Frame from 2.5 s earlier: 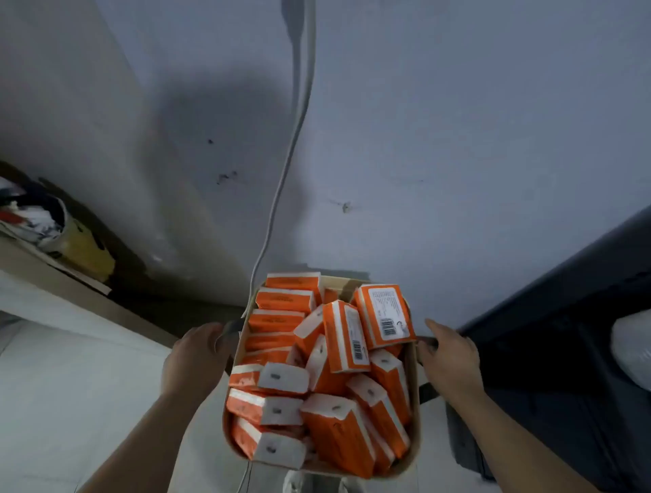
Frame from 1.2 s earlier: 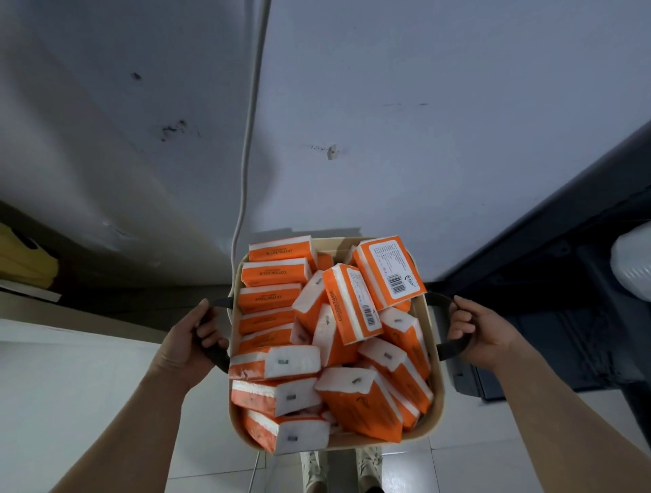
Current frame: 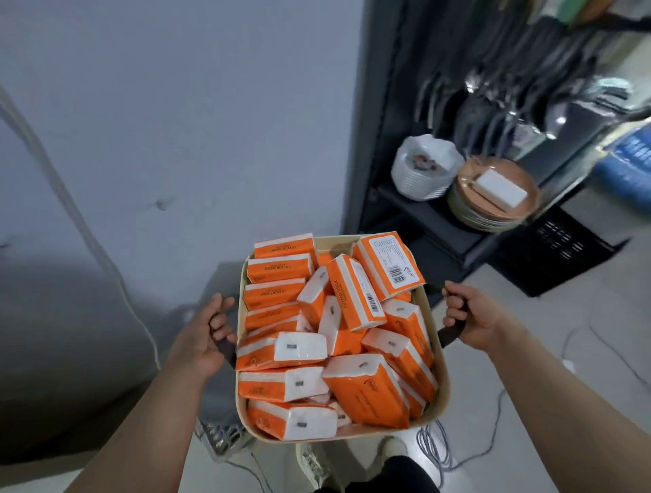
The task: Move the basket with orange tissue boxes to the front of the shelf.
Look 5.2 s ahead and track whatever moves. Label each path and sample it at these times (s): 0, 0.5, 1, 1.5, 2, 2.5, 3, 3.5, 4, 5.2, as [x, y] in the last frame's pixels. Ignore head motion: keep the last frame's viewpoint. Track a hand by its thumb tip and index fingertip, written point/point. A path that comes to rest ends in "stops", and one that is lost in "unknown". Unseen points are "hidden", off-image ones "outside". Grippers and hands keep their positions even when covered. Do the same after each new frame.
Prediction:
beige basket with dark handles: [341, 338] [517, 375] outside outside outside outside outside outside outside hidden
left hand: [221, 295]/[232, 303] [405, 282]/[416, 292] [619, 306]/[626, 321] outside outside outside outside outside outside unknown
right hand: [443, 286]/[445, 294] outside outside outside outside outside outside unknown

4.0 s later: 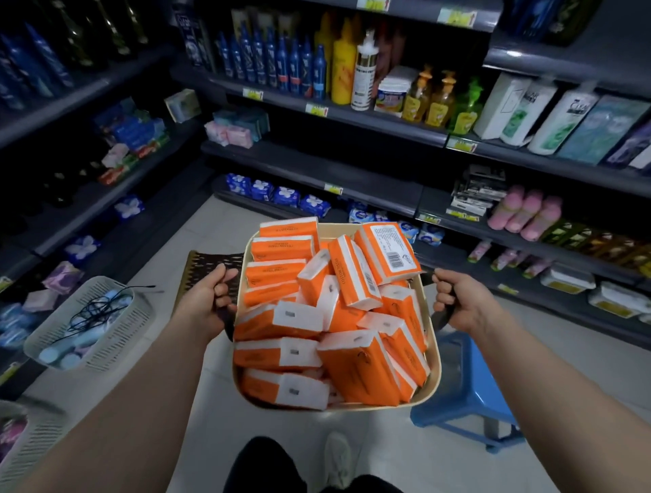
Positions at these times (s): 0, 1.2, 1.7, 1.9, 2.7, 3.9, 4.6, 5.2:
beige basket with dark handles: [337, 317] [351, 208] [368, 193] [373, 191] [368, 224] [373, 293] [376, 283] [375, 284]
orange tissue pack: [280, 320] [280, 320] [280, 320] [280, 320] [280, 320] [280, 320] [280, 320] [368, 244]
orange tissue pack: [359, 367] [359, 367] [359, 367] [359, 367] [359, 367] [359, 367] [359, 367] [354, 267]
left hand: [224, 265]/[237, 273] [300, 132]/[304, 137] [329, 118]/[332, 122] [340, 115]/[341, 119] [370, 148]/[369, 153] [388, 241]/[386, 245] [385, 231]/[381, 234] [368, 241]/[380, 237]
right hand: [434, 274]/[436, 279] [422, 181]/[420, 181] [438, 168]/[435, 167] [439, 170]/[435, 168] [415, 227]/[410, 223] [391, 308]/[388, 305] [387, 298]/[383, 300] [365, 266]/[377, 270]

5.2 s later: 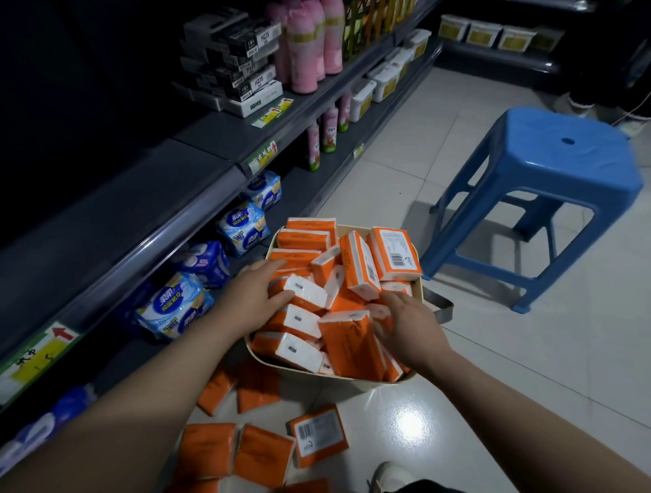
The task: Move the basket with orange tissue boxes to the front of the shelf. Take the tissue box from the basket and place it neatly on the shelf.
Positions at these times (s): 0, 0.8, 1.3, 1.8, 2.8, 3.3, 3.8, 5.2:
orange tissue pack: [297, 292] [257, 287] hidden hidden hidden hidden hidden outside
orange tissue pack: [352, 346] [348, 342] [213, 491] hidden hidden hidden hidden outside
left hand: [292, 289]/[286, 256] [255, 269]/[249, 249] [82, 367]/[51, 389] outside outside outside outside outside
right hand: [365, 313]/[373, 289] [347, 318]/[347, 289] [276, 315]/[271, 272] [38, 404]/[38, 316] outside outside outside outside

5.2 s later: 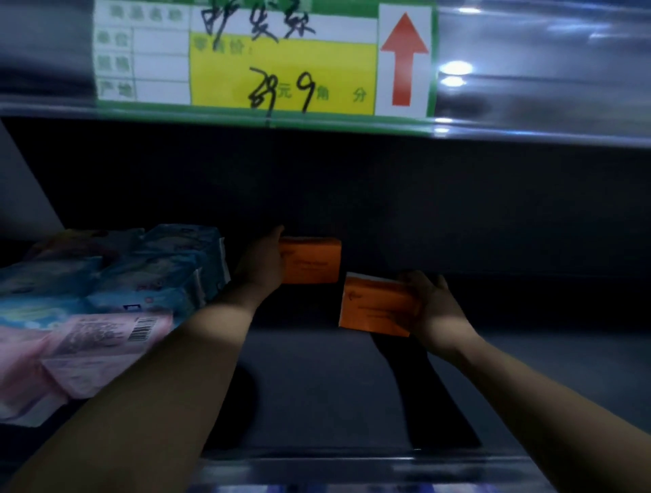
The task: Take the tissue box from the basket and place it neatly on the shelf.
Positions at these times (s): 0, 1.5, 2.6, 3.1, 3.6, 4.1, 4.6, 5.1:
orange tissue pack: [308, 260] [309, 243] stops
orange tissue pack: [379, 305] [310, 266] stops
orange tissue pack: hidden hidden outside outside outside outside [401, 387] [321, 312]
orange tissue pack: hidden hidden outside outside outside outside outside [450, 353]
left hand: [289, 247]/[286, 226] [551, 404]/[525, 351] outside outside outside outside/[646, 410] [378, 365]/[379, 325] [312, 301]/[315, 280]
right hand: [392, 311]/[394, 272] outside outside outside outside outside [612, 462]/[644, 369] [442, 336]/[463, 285]

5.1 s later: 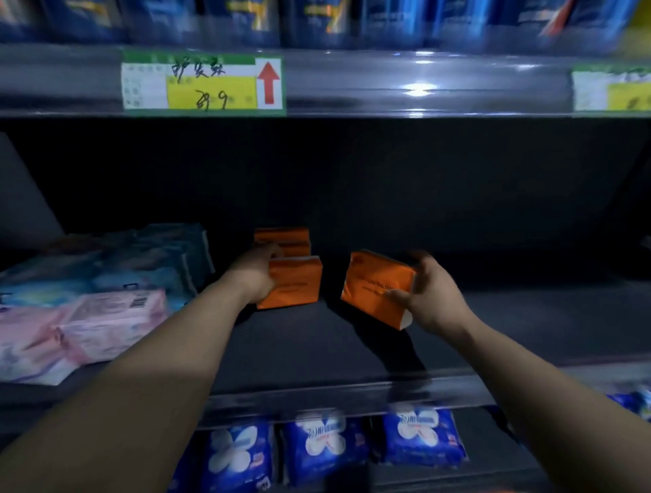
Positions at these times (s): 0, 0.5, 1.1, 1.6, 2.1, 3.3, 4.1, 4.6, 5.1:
orange tissue pack: [290, 282] [285, 269] [281, 256] stops
orange tissue pack: [378, 290] [365, 288] [298, 292] [283, 283] [280, 272] stops
orange tissue pack: hidden hidden hidden hidden hidden outside outside outside [568, 378]
left hand: [282, 274]/[284, 258] [267, 250]/[271, 233] [247, 284]/[246, 267] [251, 295]/[248, 282] [352, 298]/[347, 279] outside outside outside [616, 391]/[599, 342]
right hand: [384, 288]/[398, 248] [372, 290]/[386, 258] [311, 296]/[312, 269] [304, 278]/[310, 254] [404, 316]/[400, 280] outside outside outside outside

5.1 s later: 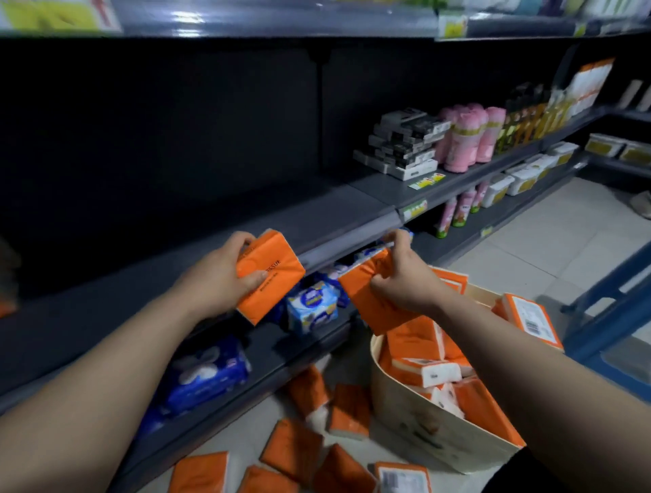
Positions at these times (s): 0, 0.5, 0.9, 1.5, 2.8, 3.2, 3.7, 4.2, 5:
orange tissue pack: [267, 275] [65, 291] outside outside outside outside outside hidden hidden
orange tissue pack: [377, 292] [207, 256] [119, 269] [113, 281] [35, 321] outside outside hidden hidden
orange tissue pack: [415, 340] [415, 340] [415, 340] [415, 340] [415, 340] [415, 340] [415, 340] [415, 340] [423, 316]
left hand: [267, 271]/[257, 241] [29, 303]/[11, 276] outside outside outside outside [274, 266]/[275, 245] [406, 318]/[405, 301] [422, 308]/[418, 291]
right hand: [376, 275]/[381, 242] [185, 247]/[191, 238] [56, 253]/[69, 238] [27, 280]/[49, 249] outside [77, 282]/[81, 243] [360, 281]/[359, 254] [492, 320]/[483, 293] [484, 318]/[466, 292]

